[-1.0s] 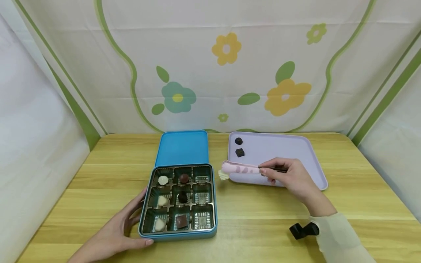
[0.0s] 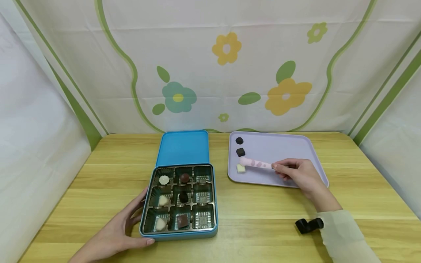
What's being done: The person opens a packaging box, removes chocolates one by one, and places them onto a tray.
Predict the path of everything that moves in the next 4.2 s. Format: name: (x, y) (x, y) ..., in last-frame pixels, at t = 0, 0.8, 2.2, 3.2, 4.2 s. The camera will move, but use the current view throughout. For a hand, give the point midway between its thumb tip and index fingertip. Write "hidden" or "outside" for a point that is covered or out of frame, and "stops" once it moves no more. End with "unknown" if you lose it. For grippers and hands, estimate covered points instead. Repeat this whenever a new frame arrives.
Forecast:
pink-tipped tongs: (264, 165) (265, 165) (255, 163) (214, 170) (200, 172)
right hand: (274, 167) (275, 167) (264, 166) (220, 172) (202, 172)

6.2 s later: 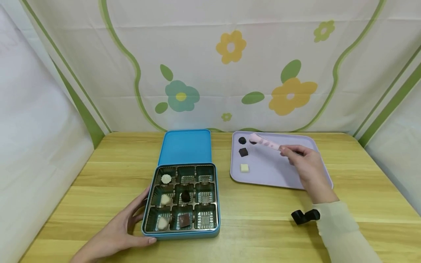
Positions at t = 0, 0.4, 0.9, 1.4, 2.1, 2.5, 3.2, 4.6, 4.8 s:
pink-tipped tongs: (273, 145) (284, 147) (288, 147) (292, 146) (293, 146) (294, 144) (256, 148) (203, 190) (198, 191)
reddish-brown rounded chocolate: (253, 142) (266, 141) (270, 141) stops
right hand: (281, 148) (291, 148) (294, 148) (299, 148) (301, 148) (302, 145) (264, 149) (208, 190) (200, 192)

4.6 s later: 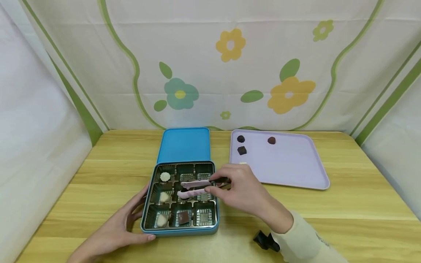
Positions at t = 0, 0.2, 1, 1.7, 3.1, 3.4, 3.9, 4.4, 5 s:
pink-tipped tongs: (203, 188) (197, 188) (202, 187) (210, 183) (226, 176) (237, 174) (256, 169) (282, 160) (295, 159)
dark round chocolate: (184, 191) (184, 191) (182, 189) (186, 182) (200, 169) (210, 166) (231, 159) hidden hidden
right hand: (207, 188) (200, 190) (207, 187) (217, 184) (235, 178) (245, 176) (266, 172) (290, 162) (302, 160)

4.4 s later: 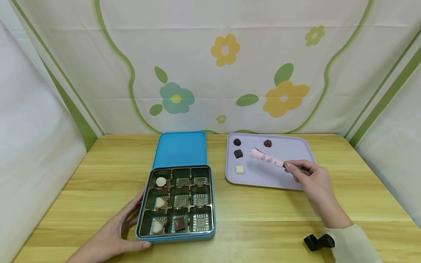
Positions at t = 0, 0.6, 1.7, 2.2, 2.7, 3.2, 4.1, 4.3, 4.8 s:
pink-tipped tongs: (278, 162) (291, 162) (292, 161) (293, 161) (294, 161) (293, 160) (285, 158) (275, 162) (238, 186)
right hand: (286, 165) (298, 163) (300, 164) (301, 163) (302, 163) (302, 163) (295, 161) (285, 164) (247, 186)

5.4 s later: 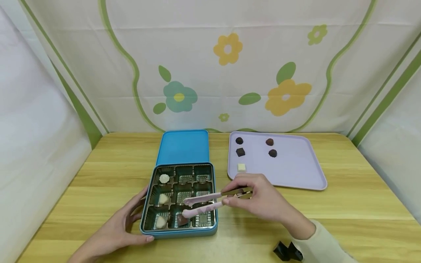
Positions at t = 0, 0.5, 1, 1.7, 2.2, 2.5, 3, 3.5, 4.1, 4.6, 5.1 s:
pink-tipped tongs: (216, 202) (195, 210) (197, 207) (200, 207) (202, 204) (204, 199) (207, 190) (227, 185) (261, 178) (284, 179) (299, 174)
brown square chocolate: (182, 220) (182, 220) (178, 215) (177, 214) (178, 210) (177, 201) (180, 189) (199, 181) (234, 168) (258, 173) (272, 168)
right hand: (222, 200) (197, 209) (201, 206) (207, 206) (210, 204) (212, 198) (215, 190) (235, 186) (270, 180) (295, 181) (309, 177)

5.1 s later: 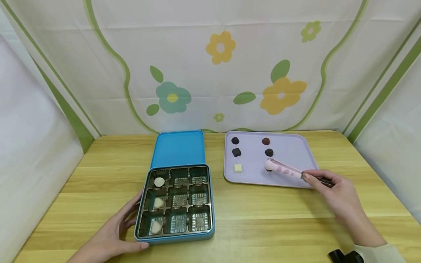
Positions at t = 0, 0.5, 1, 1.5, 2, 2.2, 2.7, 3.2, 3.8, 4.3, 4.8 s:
pink-tipped tongs: (296, 173) (298, 174) (297, 173) (299, 172) (299, 172) (299, 172) (296, 171) (256, 170) (202, 172) (180, 173) (169, 176)
right hand: (306, 176) (307, 176) (307, 174) (309, 174) (309, 174) (309, 174) (306, 173) (263, 172) (210, 172) (186, 172) (172, 175)

